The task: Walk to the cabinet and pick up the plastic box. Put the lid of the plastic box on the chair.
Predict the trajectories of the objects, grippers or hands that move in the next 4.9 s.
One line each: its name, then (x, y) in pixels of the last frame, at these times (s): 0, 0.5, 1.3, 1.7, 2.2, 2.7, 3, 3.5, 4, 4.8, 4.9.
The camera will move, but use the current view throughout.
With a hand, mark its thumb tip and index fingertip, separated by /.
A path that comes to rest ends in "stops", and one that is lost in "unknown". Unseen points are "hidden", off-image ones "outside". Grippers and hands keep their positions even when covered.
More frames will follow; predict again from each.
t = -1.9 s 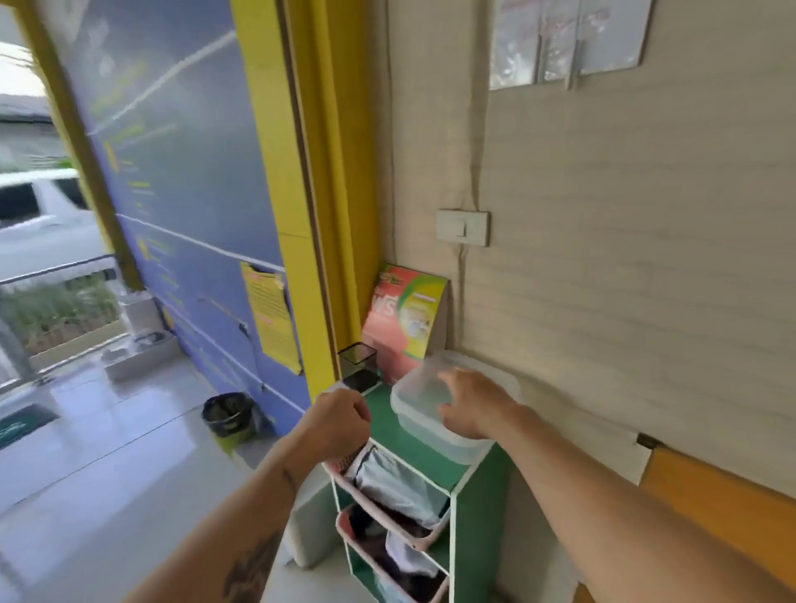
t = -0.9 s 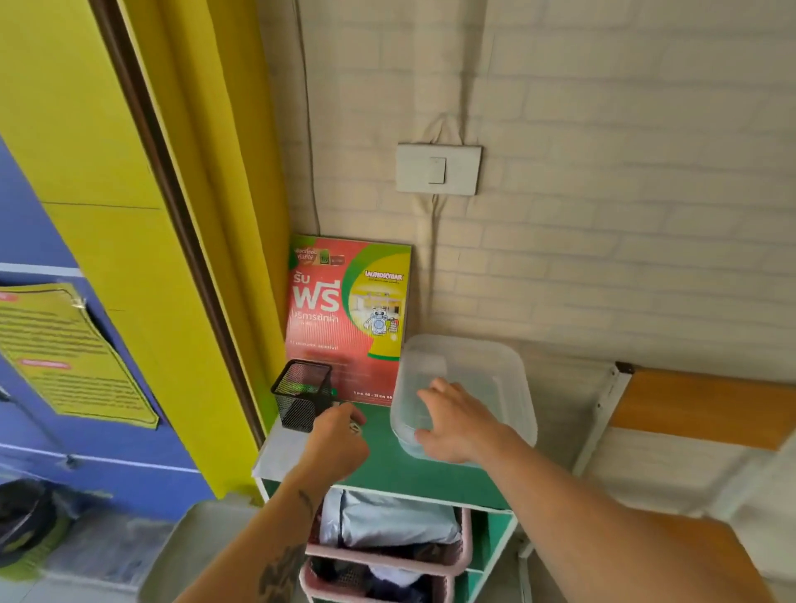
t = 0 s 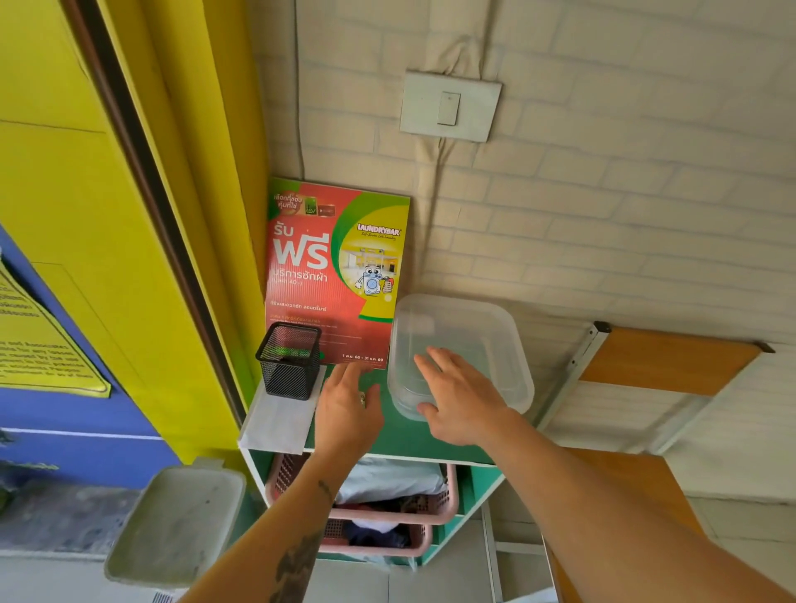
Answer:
clear plastic box lid: (460, 354) (460, 353) (464, 349) (466, 345) (463, 352) (454, 350) (455, 349) (521, 335) (675, 407) (632, 517) (620, 523)
left hand: (374, 389)/(373, 371) (391, 395)/(393, 371) (391, 393)/(390, 369) (388, 389)/(391, 369) (372, 376)/(385, 358) (434, 354)/(409, 320) (440, 355)/(414, 320) (498, 357)/(479, 317) (673, 427)/(640, 384) (615, 534)/(602, 501) (602, 536)/(592, 504)
right hand: (419, 400)/(418, 350) (406, 403)/(417, 347) (410, 373)/(427, 345) (414, 363)/(429, 339) (416, 371)/(426, 339) (489, 361)/(512, 332) (493, 353)/(511, 326) (562, 357)/(587, 325) (736, 439)/(746, 405) (659, 545)/(673, 523) (643, 549)/(658, 528)

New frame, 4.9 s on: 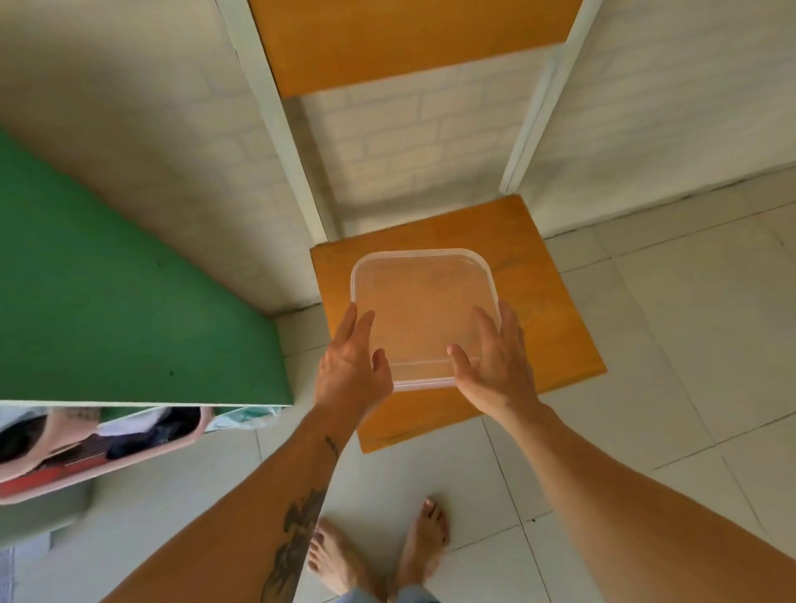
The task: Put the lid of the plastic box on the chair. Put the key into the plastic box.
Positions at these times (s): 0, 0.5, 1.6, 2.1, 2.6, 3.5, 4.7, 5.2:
clear plastic box lid: (425, 317) (424, 314) (408, 322) stops

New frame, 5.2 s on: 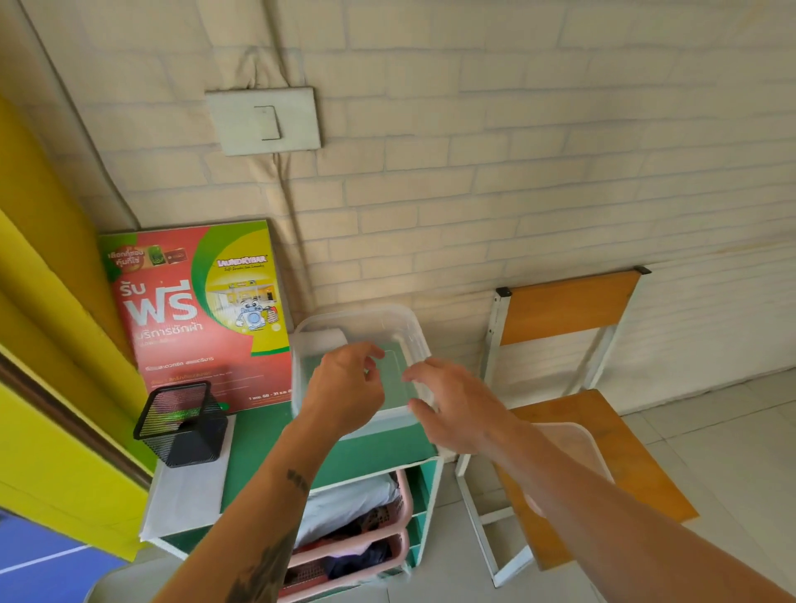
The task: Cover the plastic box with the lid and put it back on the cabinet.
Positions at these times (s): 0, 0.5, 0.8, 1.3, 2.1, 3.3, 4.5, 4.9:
clear plastic box lid: (568, 458) (568, 458) (568, 458) (567, 463) (606, 425) (380, 347) (362, 357) (363, 358)
left hand: (371, 366)/(384, 354) (555, 405)/(565, 387) (599, 472)/(592, 443) (565, 487)/(541, 456) (586, 434)/(567, 408) (334, 369)/(323, 338) (324, 375)/(314, 339) (350, 356)/(335, 321)
right hand: (409, 394)/(402, 370) (598, 425)/(584, 403) (630, 458)/(620, 434) (590, 485)/(591, 461) (632, 437)/(633, 418) (406, 360)/(413, 332) (382, 362)/(393, 334) (372, 353)/(379, 315)

